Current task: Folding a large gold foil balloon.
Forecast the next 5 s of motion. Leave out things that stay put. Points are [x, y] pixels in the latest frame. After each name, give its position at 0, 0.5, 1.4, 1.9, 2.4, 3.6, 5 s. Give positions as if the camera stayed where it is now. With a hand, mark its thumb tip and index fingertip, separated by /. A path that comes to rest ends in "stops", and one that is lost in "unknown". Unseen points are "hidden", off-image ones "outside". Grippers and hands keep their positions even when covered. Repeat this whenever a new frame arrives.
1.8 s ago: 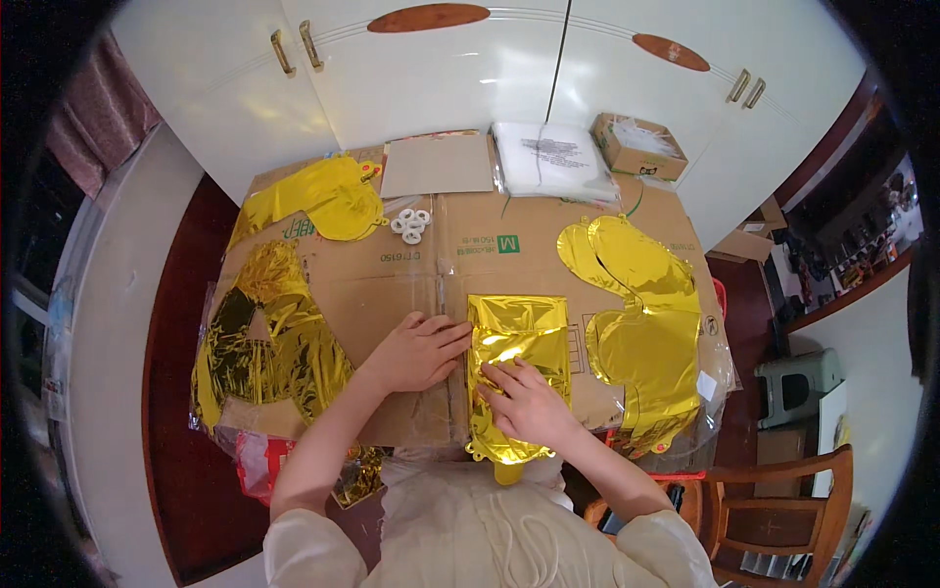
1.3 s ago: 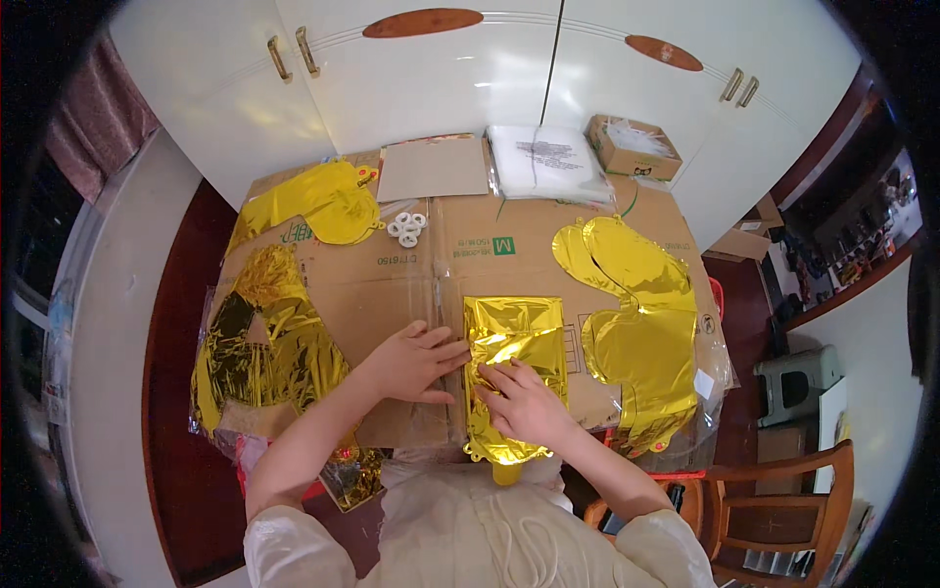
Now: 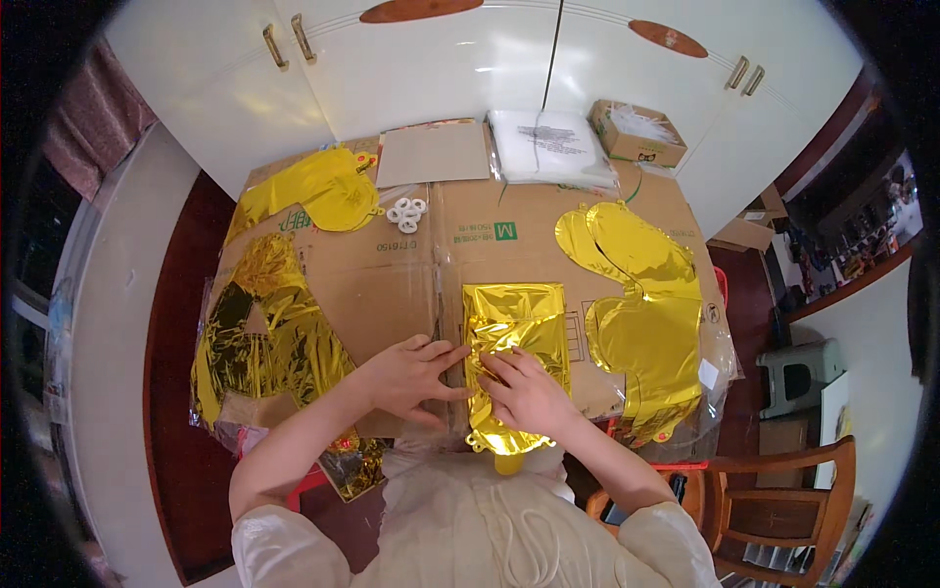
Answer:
left hand: [439, 424]/[474, 391] [428, 433]/[473, 407] [435, 444]/[477, 411] [443, 462]/[472, 420] [446, 363]/[460, 330] [470, 451]/[471, 399] [455, 414]/[469, 382]

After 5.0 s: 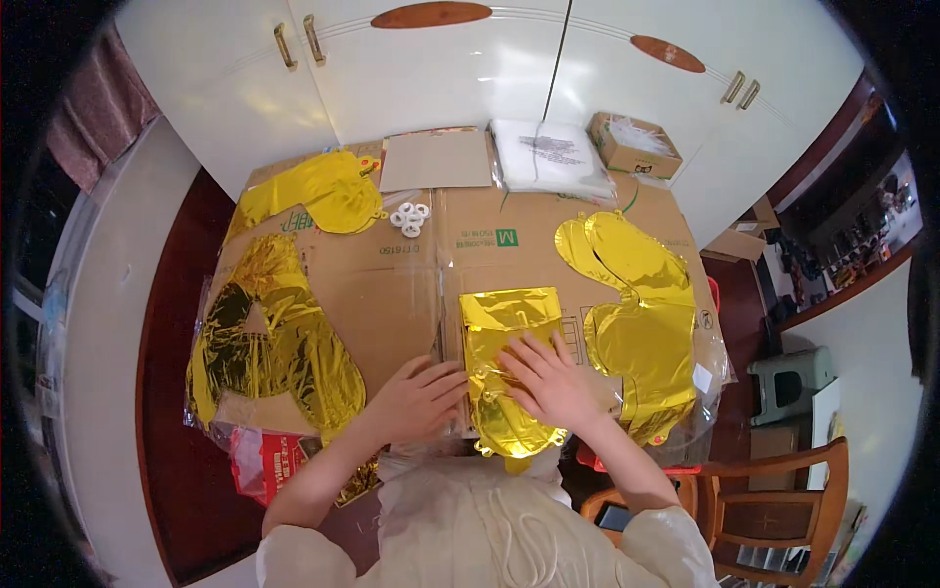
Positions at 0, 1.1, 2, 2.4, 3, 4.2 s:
left hand: [454, 417]/[469, 384] [456, 419]/[472, 389] [457, 436]/[467, 386] [453, 386]/[461, 337] [453, 351]/[455, 308] [508, 339]/[507, 286]
right hand: [509, 392]/[503, 353] [500, 419]/[482, 403] [496, 423]/[478, 406] [496, 424]/[477, 406] [493, 418]/[475, 400] [490, 404]/[472, 385]

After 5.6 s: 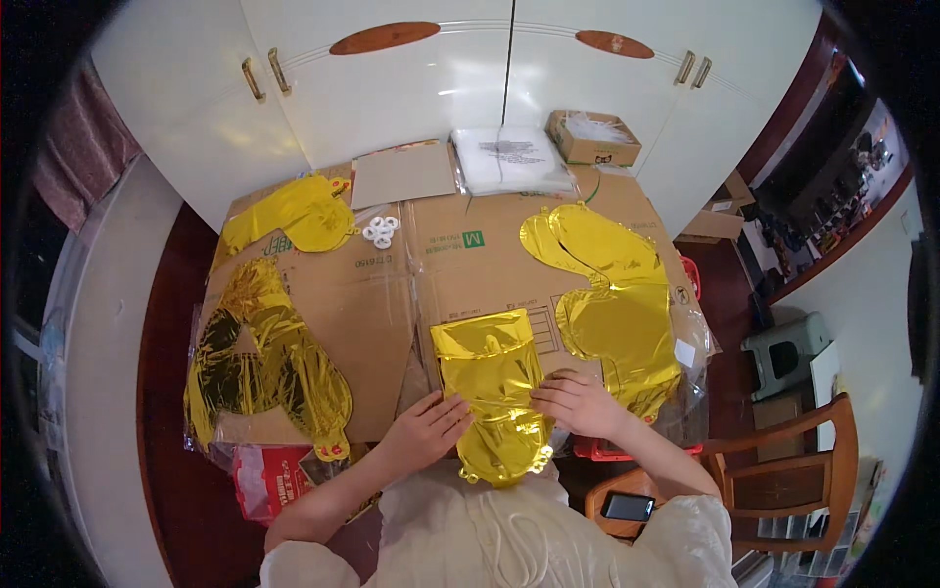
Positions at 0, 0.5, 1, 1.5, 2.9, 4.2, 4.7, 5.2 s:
folded gold foil balloon: [493, 394] [489, 358] [487, 354] [486, 357] [481, 366] stops
left hand: [452, 434]/[467, 415] [452, 397]/[445, 389] [449, 382]/[436, 370] [446, 379]/[438, 374] [442, 404]/[429, 401] [438, 402]/[420, 389] [444, 415]/[429, 401] [441, 409]/[432, 407]
right hand: [552, 416]/[537, 401] [542, 386]/[546, 371] [540, 371]/[550, 357] [541, 372]/[546, 360] [539, 382]/[549, 375] [539, 386]/[543, 378] stops

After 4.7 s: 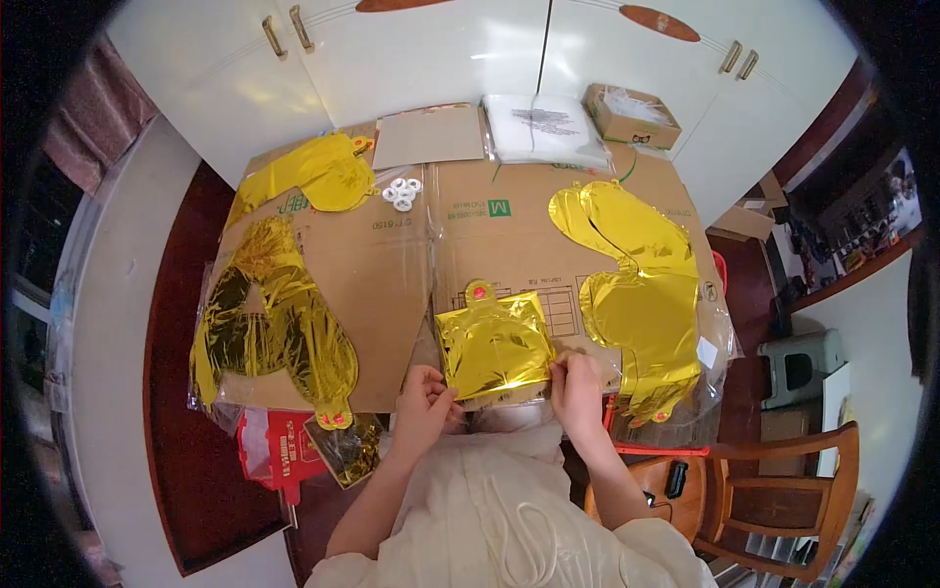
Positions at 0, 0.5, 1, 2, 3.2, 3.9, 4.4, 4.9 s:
left hand: [452, 390]/[438, 375] [450, 384]/[440, 381] [543, 433]/[525, 369] [536, 436]/[532, 377] unknown

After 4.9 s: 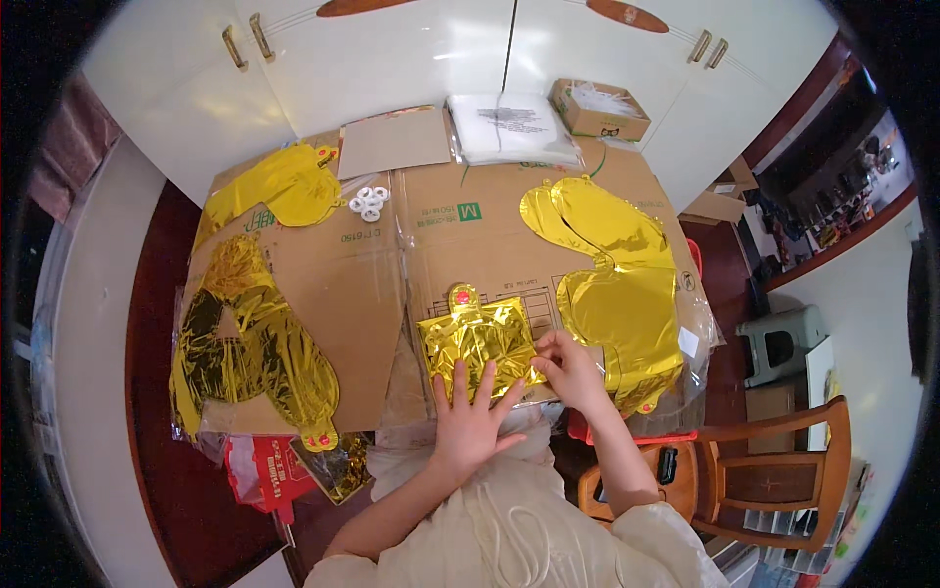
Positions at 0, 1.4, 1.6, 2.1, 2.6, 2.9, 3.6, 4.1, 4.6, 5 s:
left hand: [522, 438]/[519, 384] [522, 435]/[524, 384] [521, 433]/[524, 383] [522, 433]/[521, 389] [519, 431]/[522, 384] [520, 431]/[521, 383] [513, 430]/[488, 375] [487, 428]/[460, 362] [482, 424]/[456, 360] [447, 382]/[413, 336]
right hand: [532, 361]/[542, 347] [483, 326]/[480, 303] [478, 337]/[477, 320] [490, 372]/[485, 347] [484, 342]/[488, 325] [488, 342]/[487, 317] [480, 403]/[473, 348] [497, 332]/[486, 293] [499, 339]/[497, 311] [519, 357]/[514, 350]

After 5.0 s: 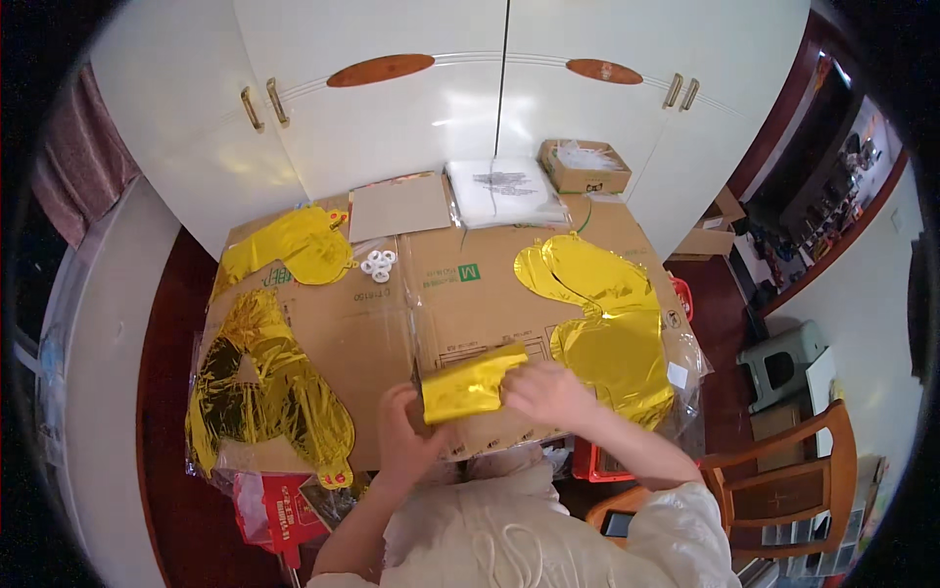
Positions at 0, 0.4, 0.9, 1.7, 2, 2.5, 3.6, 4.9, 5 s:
folded gold foil balloon: [474, 384] [480, 397] [482, 401] [489, 401] [488, 402] [487, 397] stops
left hand: [453, 424]/[422, 385] [486, 430]/[480, 392] [501, 431]/[482, 384] [471, 453]/[445, 379] [447, 453]/[437, 373] [500, 421]/[477, 366] [492, 426]/[473, 367] [491, 422]/[485, 371] [491, 422]/[485, 372]
right hand: [517, 399]/[512, 394] [517, 429]/[513, 418] [509, 400]/[504, 360] [530, 436]/[501, 365] [540, 438]/[505, 361] [533, 441]/[514, 359] [529, 367]/[516, 355] [527, 374]/[529, 361] [526, 373]/[530, 359]

